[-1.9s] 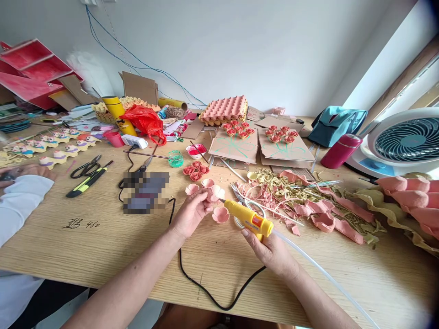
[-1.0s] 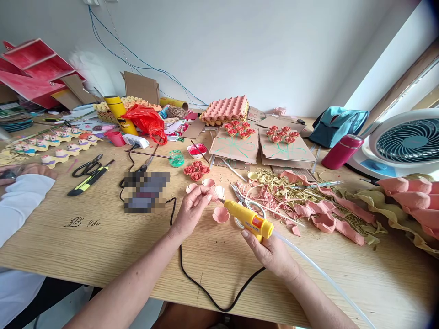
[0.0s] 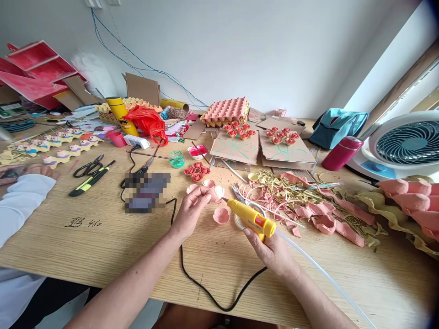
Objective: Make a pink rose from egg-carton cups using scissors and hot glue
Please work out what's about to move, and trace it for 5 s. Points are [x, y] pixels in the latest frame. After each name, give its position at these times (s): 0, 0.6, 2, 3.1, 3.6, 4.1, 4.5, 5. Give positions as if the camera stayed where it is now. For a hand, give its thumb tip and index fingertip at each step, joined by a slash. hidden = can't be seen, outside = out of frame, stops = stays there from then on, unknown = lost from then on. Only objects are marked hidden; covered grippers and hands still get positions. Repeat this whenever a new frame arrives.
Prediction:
left hand: [212, 194]/[212, 201] [212, 194]/[207, 195] [211, 192]/[213, 190] [215, 195]/[217, 198] stops

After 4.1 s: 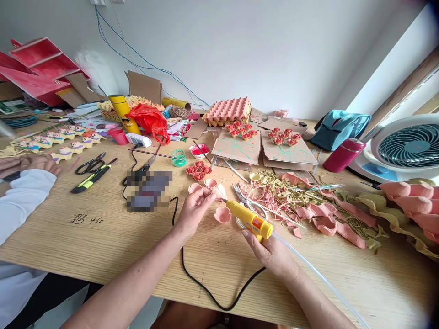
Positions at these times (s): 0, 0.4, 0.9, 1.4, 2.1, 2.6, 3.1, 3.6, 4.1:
yellow hot glue gun: [251, 220] [253, 218] [249, 222] [263, 209] [265, 203] [255, 205] [248, 210] [245, 203] [245, 203]
pink egg-carton petal cup: [218, 192] [219, 192] [218, 192] [214, 190] [206, 181] [203, 182] [202, 181] [210, 186] [231, 204]
left hand: [219, 194]/[217, 200] [220, 194]/[219, 200] [218, 193]/[218, 199] [214, 190]/[213, 193] [203, 183]/[201, 187] [201, 182]/[202, 185] [201, 183]/[201, 185] [210, 189]/[209, 192] [229, 215]/[231, 215]
right hand: [244, 228]/[243, 235] [245, 228]/[244, 235] [243, 230]/[242, 233] [257, 217]/[251, 224] [260, 211]/[259, 210] [258, 211]/[257, 207] [254, 210]/[251, 212] [259, 223]/[261, 214] [237, 214]/[232, 216]

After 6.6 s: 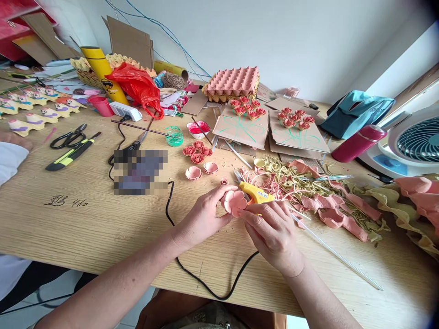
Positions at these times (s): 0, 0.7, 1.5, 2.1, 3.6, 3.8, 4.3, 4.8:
pink egg-carton petal cup: [235, 203] [235, 203] [234, 204] [231, 202] [227, 210] stops
pink egg-carton petal cup: [222, 201] [222, 201] [222, 201] [222, 201] [226, 216] stops
left hand: [233, 211]/[238, 191] [231, 212]/[238, 191] [235, 214]/[240, 194] [230, 207]/[236, 198] [230, 213]/[236, 213] [231, 207]/[237, 208] [229, 209]/[240, 209] [229, 209]/[241, 209]
right hand: [247, 217]/[235, 211] [249, 218]/[237, 212] [251, 217]/[238, 211] [247, 217]/[241, 214] [237, 214]/[234, 213] [240, 213]/[238, 213] stops

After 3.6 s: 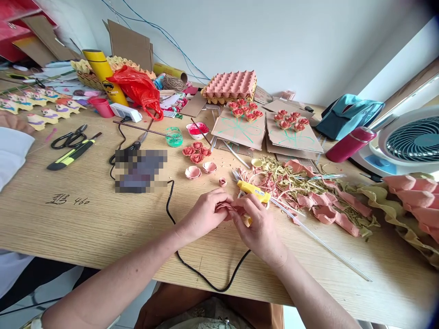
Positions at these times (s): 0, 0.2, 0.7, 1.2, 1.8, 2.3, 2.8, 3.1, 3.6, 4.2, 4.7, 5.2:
pink egg-carton petal cup: [226, 207] [226, 205] [228, 206] [228, 206] [230, 209] [228, 203] [229, 207] [229, 208] [225, 210] [230, 207] [224, 217] [207, 203]
pink egg-carton petal cup: [225, 212] [227, 211] [227, 212] [227, 212] [229, 214] [228, 210] [228, 213] [228, 215] [226, 217] [234, 220] [230, 231] [209, 209]
left hand: [228, 210]/[234, 210] [229, 204]/[235, 205] [228, 206]/[238, 206] [227, 206]/[239, 206] [226, 208]/[240, 207] [226, 204]/[234, 204] [225, 206]/[237, 208] [224, 207]/[237, 211] [223, 211]/[231, 215] [228, 209]/[231, 209] [222, 219]/[227, 218] [205, 201]/[209, 197]
right hand: [235, 210]/[232, 209] [238, 209]/[236, 209] [238, 209]/[236, 210] [238, 211]/[234, 208] [240, 211]/[234, 216] [240, 208]/[239, 210] [238, 210]/[232, 209] [237, 209]/[233, 214] [233, 208]/[230, 215] [239, 208]/[236, 214] [231, 216]/[230, 223] [237, 216]/[234, 208]

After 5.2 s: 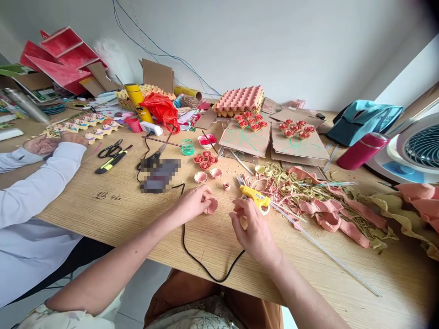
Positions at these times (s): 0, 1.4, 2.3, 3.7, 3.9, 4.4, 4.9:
pink egg-carton petal cup: [211, 205] [218, 204] [215, 202] [209, 205] [208, 209] [206, 203] [203, 195]
pink egg-carton petal cup: [211, 208] [216, 208] [212, 205] [208, 209] [207, 213] [206, 206] [203, 198]
left hand: [210, 202]/[213, 199] [221, 215]/[224, 199] [216, 211]/[218, 199] [212, 210]/[215, 209] [210, 215]/[212, 216] [204, 198]/[211, 197] [202, 189]/[206, 190]
right hand: [234, 215]/[231, 207] [223, 201]/[224, 204] [218, 204]/[218, 201] [214, 204]/[210, 206] [212, 207]/[207, 209] [252, 211]/[258, 206] [258, 210]/[265, 209]

